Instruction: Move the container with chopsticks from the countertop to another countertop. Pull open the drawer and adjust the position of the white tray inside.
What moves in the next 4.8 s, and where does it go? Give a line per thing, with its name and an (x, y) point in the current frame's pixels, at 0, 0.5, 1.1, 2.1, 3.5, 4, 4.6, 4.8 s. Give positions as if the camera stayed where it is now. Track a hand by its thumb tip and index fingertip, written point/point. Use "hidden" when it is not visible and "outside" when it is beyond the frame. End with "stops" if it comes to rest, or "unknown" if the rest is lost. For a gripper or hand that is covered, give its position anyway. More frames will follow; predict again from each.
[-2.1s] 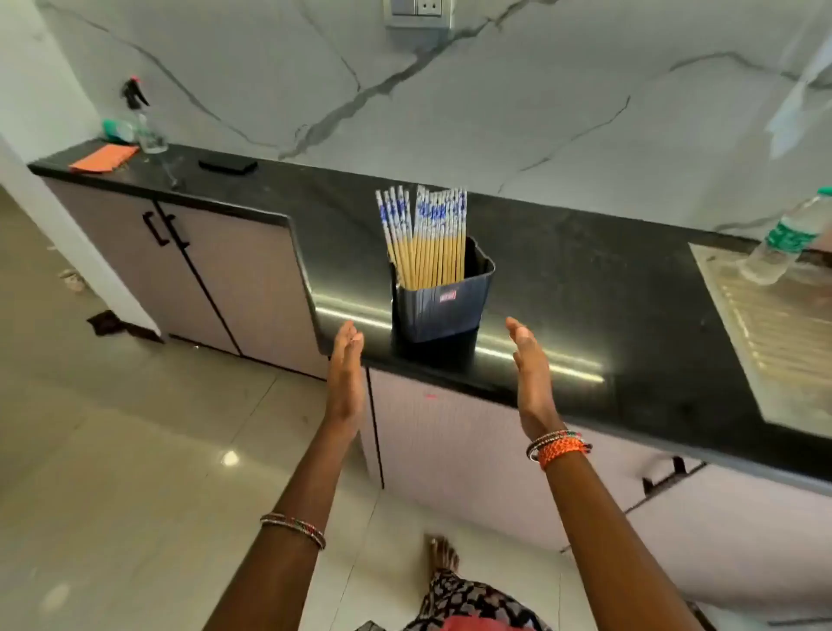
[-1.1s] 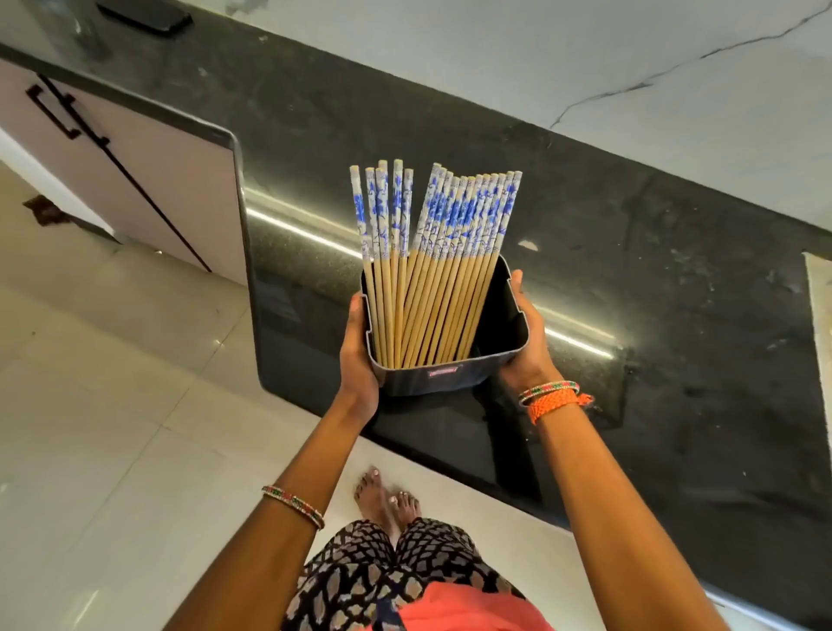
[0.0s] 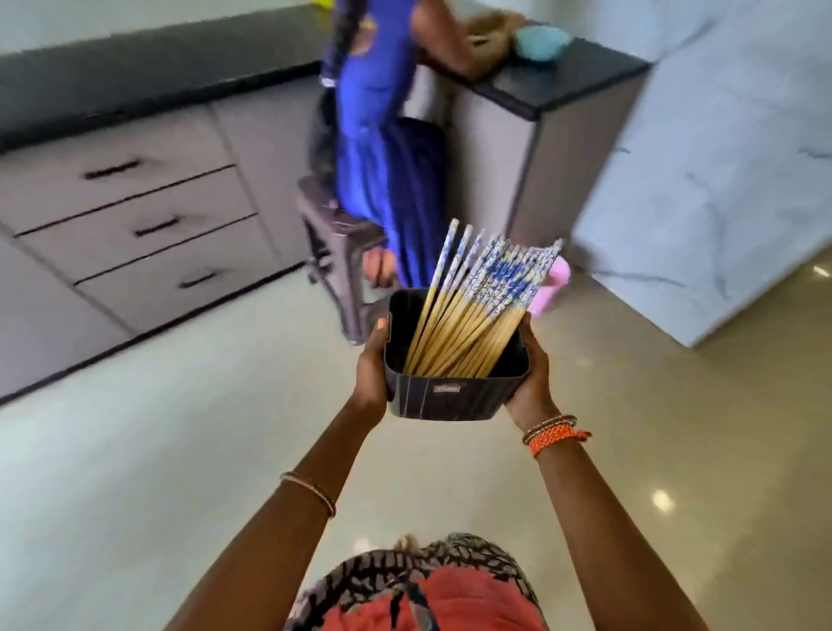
dark ribbed container: (452, 368) (226, 222) (120, 136) (74, 82) (78, 90) stops
kitchen drawer: (114, 169) (114, 169) (114, 169) (114, 169) (144, 194) (151, 205) (150, 211) (154, 222)
left hand: (388, 322)/(420, 324) (140, 194)/(171, 188) (31, 103)/(58, 97) outside/(2, 26) (103, 165)/(110, 170) (105, 179)/(114, 184) (103, 180)/(117, 176) (116, 201)/(127, 199)
right hand: (518, 317)/(486, 309) (248, 154)/(212, 151) (116, 65)/(87, 69) (67, 17)/(48, 18) (124, 165)/(123, 171) (130, 175)/(131, 179) (135, 172)/(130, 175) (144, 194)/(142, 197)

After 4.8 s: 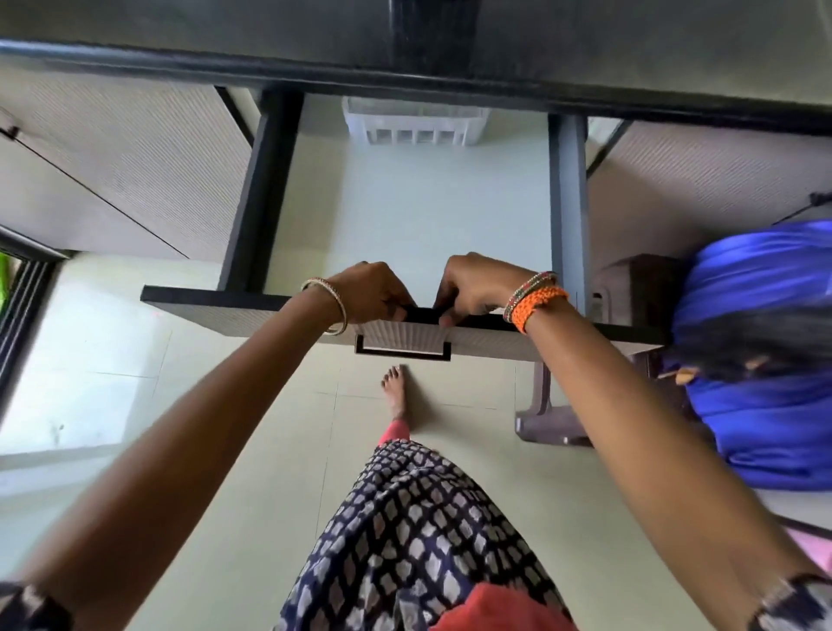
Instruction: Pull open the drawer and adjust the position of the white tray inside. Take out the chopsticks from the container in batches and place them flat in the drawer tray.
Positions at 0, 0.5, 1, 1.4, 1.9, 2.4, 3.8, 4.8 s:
kitchen drawer: (413, 221) (405, 251) (415, 274) stops
white slotted tray: (416, 121) (416, 121) (411, 156) (418, 174) (413, 274) (407, 300) hidden hidden
left hand: (398, 312)/(413, 305) (393, 391)/(405, 385) (367, 204)/(365, 167) (365, 210)/(372, 203) (345, 305)/(358, 304) (341, 326)/(356, 327) outside outside
right hand: (443, 325)/(434, 310) (439, 403)/(433, 388) (464, 198)/(462, 174) (467, 203)/(451, 210) (457, 313)/(447, 314) (455, 336)/(450, 335) outside outside

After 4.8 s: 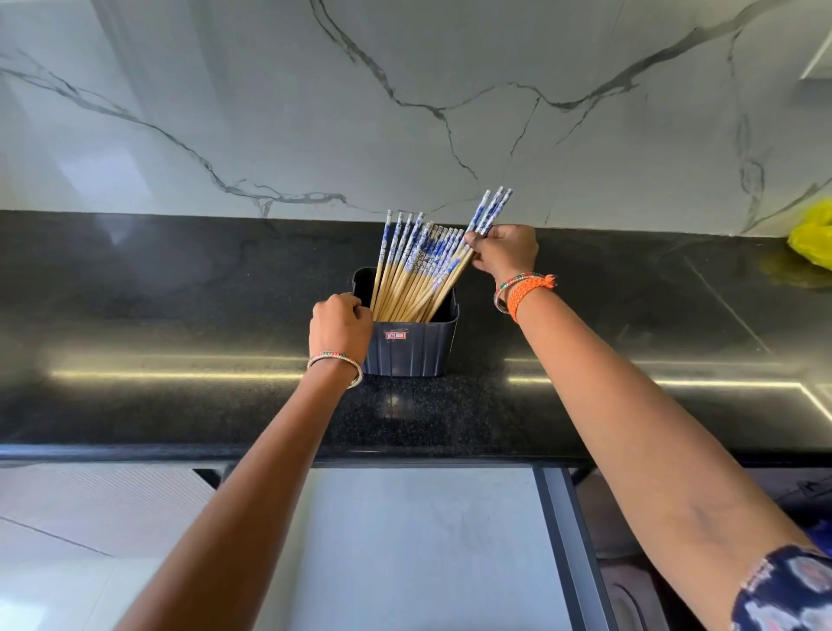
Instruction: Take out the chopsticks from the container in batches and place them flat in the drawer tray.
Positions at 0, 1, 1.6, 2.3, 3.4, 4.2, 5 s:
bunch of blue-topped wooden chopsticks: (465, 258) outside outside outside stops
bunch of blue-topped wooden chopsticks: hidden hidden hidden hidden (458, 270) (462, 411) outside
left hand: (354, 313)/(360, 324) (365, 606)/(387, 615) outside (308, 492)/(321, 459) (366, 328)/(371, 301) (419, 425)/(400, 428) outside
right hand: (466, 239)/(469, 244) (446, 630)/(464, 551) outside (455, 425)/(430, 418) (472, 231)/(477, 231) (526, 387)/(531, 376) outside

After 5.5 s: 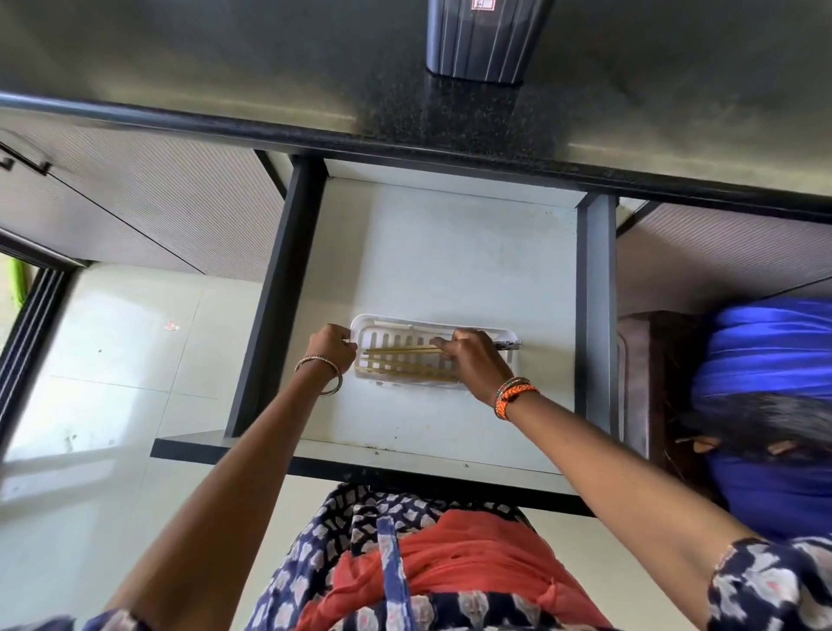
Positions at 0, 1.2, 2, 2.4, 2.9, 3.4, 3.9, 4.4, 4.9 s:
bunch of blue-topped wooden chopsticks: hidden hidden outside (536, 120) (442, 340) (431, 350) hidden hidden hidden
left hand: (348, 346)/(354, 348) outside outside (445, 161)/(451, 175) (372, 313)/(370, 299) (351, 345)/(355, 333) (356, 235)/(362, 207) outside outside
right hand: (459, 352)/(435, 336) outside outside (606, 102)/(601, 109) (453, 344)/(423, 332) (426, 347)/(413, 337) (430, 249)/(411, 237) outside outside

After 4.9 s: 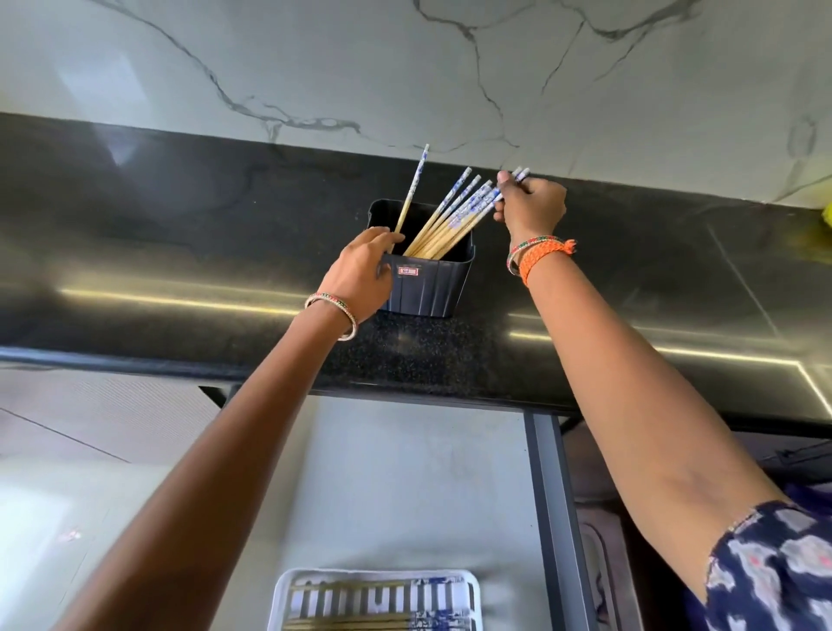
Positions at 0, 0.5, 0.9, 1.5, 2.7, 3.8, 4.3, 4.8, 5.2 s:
bunch of blue-topped wooden chopsticks: (477, 216) (477, 333) (404, 572) (378, 602) hidden hidden hidden hidden hidden
bunch of blue-topped wooden chopsticks: hidden hidden hidden hidden hidden (473, 209) (492, 323) (387, 594) (372, 589)
left hand: (381, 264)/(400, 234) (395, 357)/(389, 357) (345, 569)/(351, 555) (271, 608)/(282, 605) (308, 403)/(323, 376) (367, 263)/(398, 234) (383, 340)/(397, 361) (293, 602)/(310, 577) outside/(269, 559)
right hand: (505, 177)/(498, 199) (536, 296)/(522, 313) (390, 582)/(375, 541) (397, 603)/(373, 581) (450, 412)/(421, 409) (515, 169)/(509, 178) (572, 292)/(576, 301) (402, 593)/(365, 569) (368, 591)/(367, 591)

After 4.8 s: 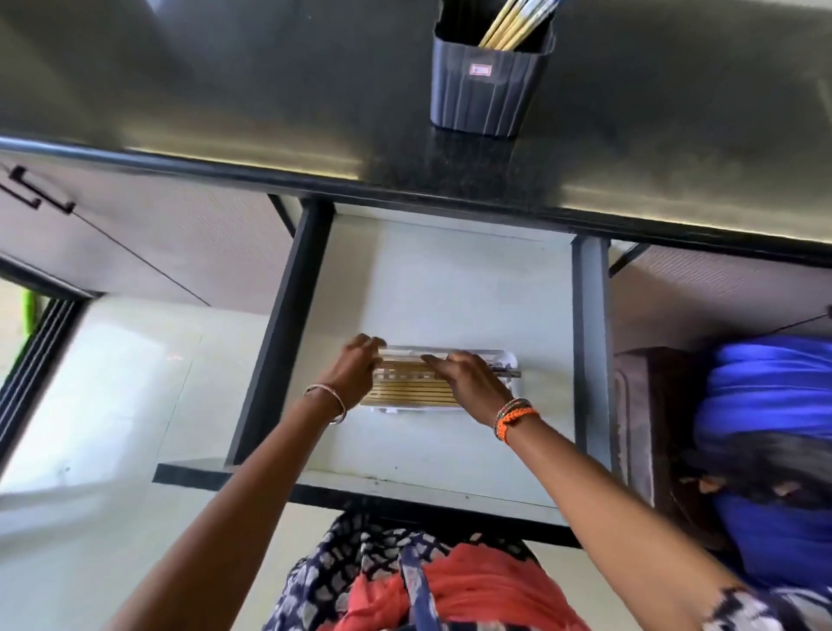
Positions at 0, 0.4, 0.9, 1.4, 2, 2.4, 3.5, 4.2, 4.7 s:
bunch of blue-topped wooden chopsticks: hidden hidden hidden hidden (548, 4) outside (425, 368) hidden hidden
left hand: (369, 362)/(381, 352) (355, 385)/(346, 341) (395, 275)/(372, 223) (447, 32)/outside (452, 42)/outside outside (344, 367)/(356, 350) (466, 38)/outside (452, 48)/(462, 46)
right hand: (454, 368)/(424, 351) (425, 370)/(423, 374) (440, 290)/(411, 282) outside outside outside (441, 371)/(418, 363) outside/(574, 27) outside

